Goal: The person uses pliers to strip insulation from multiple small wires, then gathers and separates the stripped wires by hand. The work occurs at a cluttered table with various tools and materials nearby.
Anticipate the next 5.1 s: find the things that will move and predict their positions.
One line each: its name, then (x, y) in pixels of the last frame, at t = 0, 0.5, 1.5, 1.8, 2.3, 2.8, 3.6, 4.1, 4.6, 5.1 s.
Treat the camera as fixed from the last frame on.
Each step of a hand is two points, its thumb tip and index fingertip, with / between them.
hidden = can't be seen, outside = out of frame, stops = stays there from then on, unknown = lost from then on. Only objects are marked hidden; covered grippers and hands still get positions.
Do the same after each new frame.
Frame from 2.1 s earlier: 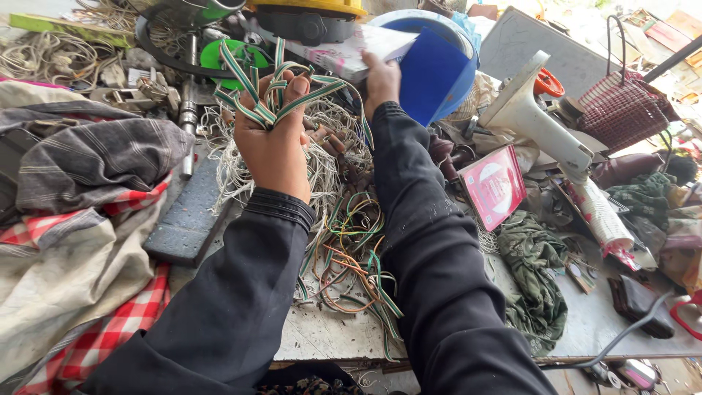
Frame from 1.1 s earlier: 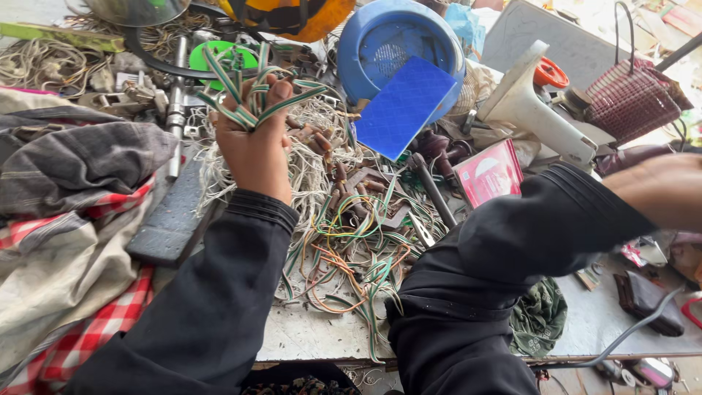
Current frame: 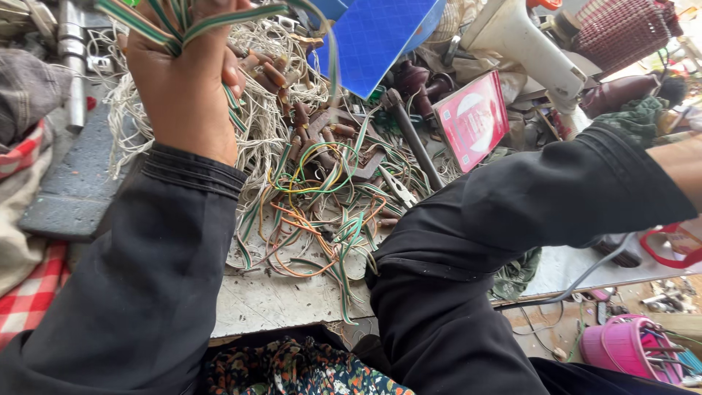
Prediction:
bundle of green and white striped wires: (184, 27) (212, 37) (225, 51) (225, 51) (226, 52) (232, 63) (292, 107) (295, 112) (287, 95) (280, 94)
metal needle-nose pliers: (403, 195) (403, 195) (342, 133) (341, 147) (388, 103) (363, 132) (380, 115) (371, 125) (368, 128) (360, 132)
left hand: outside/(220, 6) (263, 18)/(253, 15) (277, 41)/(263, 38) (281, 42)/(270, 31) (272, 39)/(270, 23) (282, 41)/(276, 35) (339, 114)/(328, 97) (345, 121)/(334, 99) (317, 88)/(322, 99) (310, 89)/(309, 95)
right hand: (498, 23)/(493, 6) (405, 19)/(397, 4) (344, 158)/(354, 142) (366, 160)/(358, 144) (410, 123)/(404, 106) (363, 162)/(355, 147) (392, 141)/(356, 122) (378, 159)/(340, 124) (387, 173)/(337, 131) (377, 176)/(338, 129)

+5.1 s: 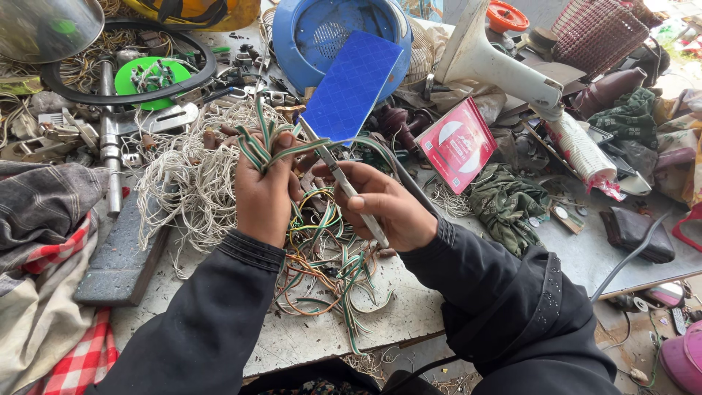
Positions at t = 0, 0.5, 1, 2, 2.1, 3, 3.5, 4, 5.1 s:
bundle of green and white striped wires: (267, 150) (269, 153) (268, 154) (283, 156) (284, 158) (280, 162) (286, 162) (287, 159) (289, 168)
metal needle-nose pliers: (335, 169) (331, 170) (329, 170) (342, 153) (344, 154) (340, 158) (346, 156) (344, 155) (341, 166)
left hand: (290, 141)/(291, 146) (288, 142)/(284, 146) (283, 144)/(281, 147) (319, 153)/(312, 141) (320, 155)/(311, 141) (321, 167)/(310, 153) (328, 170)/(319, 155) (325, 167)/(322, 157) (331, 172)/(320, 169)
right hand: (355, 203)/(320, 169) (347, 219)/(338, 168) (341, 210)/(325, 174) (349, 195)/(340, 172) (348, 194)/(340, 171) (353, 188)/(345, 183) (361, 173)/(354, 188) (367, 165)/(356, 186) (354, 189)/(333, 189)

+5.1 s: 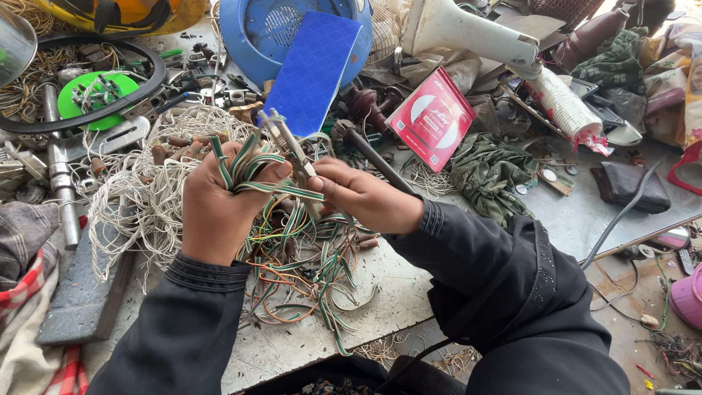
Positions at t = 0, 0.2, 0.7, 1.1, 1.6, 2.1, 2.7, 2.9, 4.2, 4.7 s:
bundle of green and white striped wires: (239, 172) (241, 172) (242, 175) (251, 178) (229, 168) (215, 160) (230, 168) (228, 172) (237, 172) (259, 182)
metal needle-nose pliers: (301, 161) (303, 161) (295, 154) (304, 158) (313, 137) (299, 150) (295, 151) (293, 151) (304, 155) (312, 155)
left hand: (285, 170)/(274, 167) (286, 168)/(273, 167) (287, 170)/(267, 165) (294, 174)/(274, 158) (273, 163)/(264, 148) (250, 146)/(249, 143) (273, 165)/(266, 152) (270, 172)/(264, 153) (280, 166)/(275, 156) (302, 177)/(291, 166)
right hand: (316, 183)/(297, 186) (318, 186)/(306, 184) (317, 182)/(310, 185) (308, 184)/(300, 171) (318, 164)/(323, 155) (308, 192)/(316, 168) (315, 195)/(315, 169) (317, 193)/(313, 168) (311, 177)/(301, 174) (310, 182)/(309, 169)

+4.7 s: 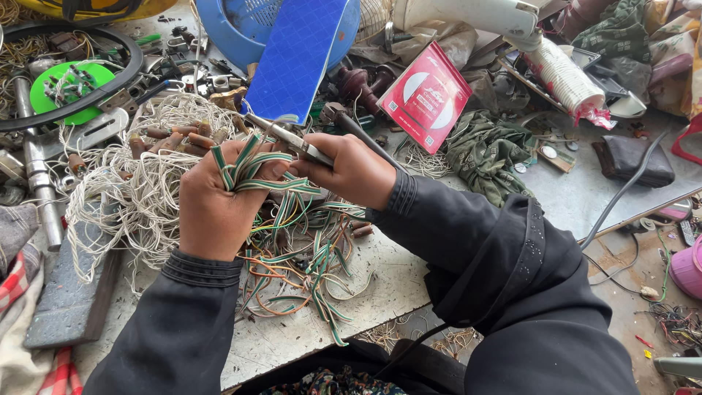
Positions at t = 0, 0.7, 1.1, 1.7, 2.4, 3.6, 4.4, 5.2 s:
bundle of green and white striped wires: (239, 172) (182, 148) (128, 136) (86, 135) (114, 134) (200, 154) (167, 150) (232, 168)
metal needle-nose pliers: (296, 142) (318, 116) (309, 119) (312, 106) (310, 146) (330, 147) stops
thin yellow and green wire loop: (274, 212) (274, 212) (274, 212) (274, 212) (274, 212) (241, 193) (253, 125) (275, 160)
left hand: (284, 165)/(273, 153) (232, 137)/(199, 151) (151, 113)/(124, 82) (100, 114)/(91, 95) (151, 123)/(135, 92) (231, 149)/(225, 131) (189, 132)/(193, 123) (253, 159)/(254, 142)
right hand: (295, 170)/(294, 157) (322, 136)/(342, 125) (326, 137)/(329, 117) (334, 127)/(335, 113) (322, 166)/(321, 154) (293, 222)/(269, 193) (319, 140)/(305, 124) (295, 169)/(297, 127)

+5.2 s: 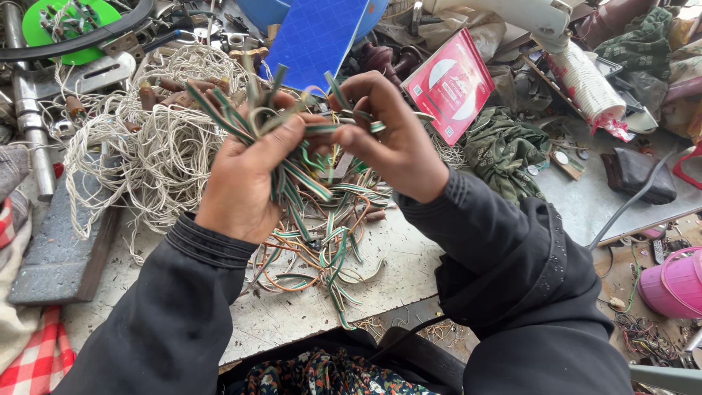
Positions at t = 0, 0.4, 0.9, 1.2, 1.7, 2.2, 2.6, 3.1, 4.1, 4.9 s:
bundle of green and white striped wires: (263, 129) (225, 119) (226, 119) (221, 120) (227, 120) (286, 148) (313, 168) (314, 159) (248, 120) (239, 117)
thin yellow and green wire loop: (313, 126) (281, 108) (283, 109) (284, 111) (312, 122) (321, 107) (315, 135) (291, 129) (229, 113) (207, 115)
left hand: (288, 122)/(289, 104) (244, 103)/(241, 79) (243, 105)/(243, 75) (238, 99)/(242, 71) (245, 95)/(263, 77) (328, 154)/(302, 94) (353, 191)/(355, 131) (350, 177)/(361, 158) (270, 117)/(292, 128) (240, 104)/(272, 135)
right hand: (333, 139)/(339, 94) (326, 169)/(346, 140) (323, 180)/(322, 161) (329, 166)/(323, 157) (373, 99)/(345, 98) (352, 136)/(336, 128) (341, 151)/(322, 147) (343, 153)/(350, 115) (353, 158)/(332, 168) (356, 145)/(333, 151)

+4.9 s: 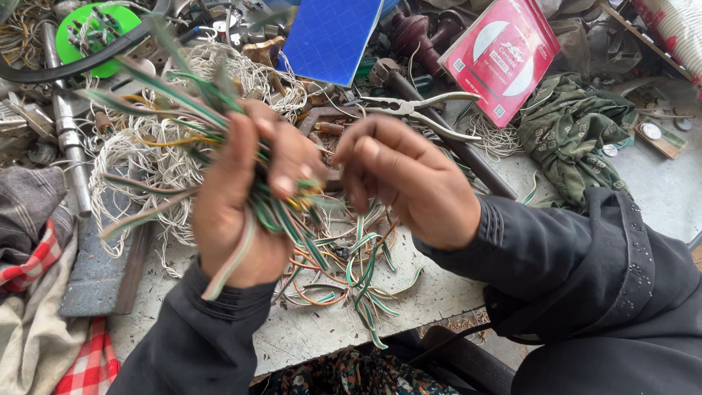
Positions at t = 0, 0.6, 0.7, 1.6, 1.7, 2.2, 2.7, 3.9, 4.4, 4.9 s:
bundle of green and white striped wires: (225, 137) (103, 112) (91, 116) (103, 143) (113, 145) (97, 152) (99, 148) hidden hidden (201, 180)
thin yellow and green wire loop: (192, 137) (52, 109) (33, 113) hidden hidden hidden hidden hidden hidden hidden
tangle of orange and striped wires: (331, 269) (310, 266) (308, 268) (292, 276) (299, 292) (288, 293) (279, 245) (289, 266) stops
left hand: (225, 122)/(264, 151) (118, 87)/(140, 82) (98, 87)/(139, 102) (61, 81)/(85, 120) (64, 87)/(92, 125) (22, 96)/(73, 128) (22, 99)/(58, 120) (209, 174)/(195, 155) (215, 185)/(210, 169) (217, 165)/(216, 149)
right hand: (367, 151)/(341, 158) (310, 226)/(282, 216) (298, 221)/(266, 216) (302, 197)/(273, 193) (285, 238)/(255, 242) (237, 257)/(211, 257) (298, 294)/(275, 295) (317, 231)/(291, 184) (288, 380)/(280, 372) outside/(352, 389)

